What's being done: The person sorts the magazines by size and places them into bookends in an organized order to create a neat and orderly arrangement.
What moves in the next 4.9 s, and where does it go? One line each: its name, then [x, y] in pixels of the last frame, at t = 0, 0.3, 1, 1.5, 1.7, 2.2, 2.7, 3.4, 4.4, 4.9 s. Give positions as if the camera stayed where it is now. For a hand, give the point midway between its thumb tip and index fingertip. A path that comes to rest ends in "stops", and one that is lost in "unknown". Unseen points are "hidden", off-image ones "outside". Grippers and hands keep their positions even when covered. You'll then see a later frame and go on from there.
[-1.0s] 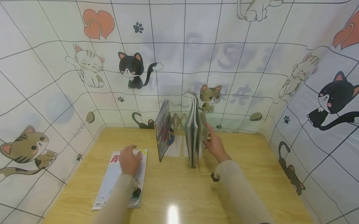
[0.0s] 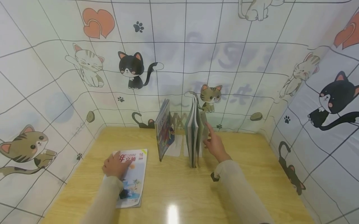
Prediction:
white and blue magazine with red title: [122, 177] [122, 178] [125, 178] [127, 179] [127, 179] [129, 181] [130, 184] [130, 181] [130, 177] [133, 172]
left hand: [128, 155] [126, 157] [125, 158] [124, 159] [123, 158] [122, 160] [122, 162] [120, 157] [120, 154] [122, 148]

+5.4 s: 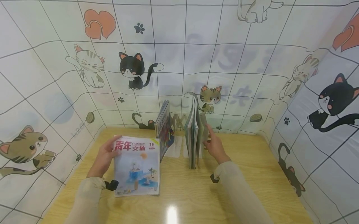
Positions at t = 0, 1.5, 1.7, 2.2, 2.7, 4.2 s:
white and blue magazine with red title: [136, 166] [149, 157] [150, 156] [152, 153] [156, 148] [162, 138]
left hand: [123, 144] [135, 140] [136, 140] [140, 141] [145, 142] [154, 138]

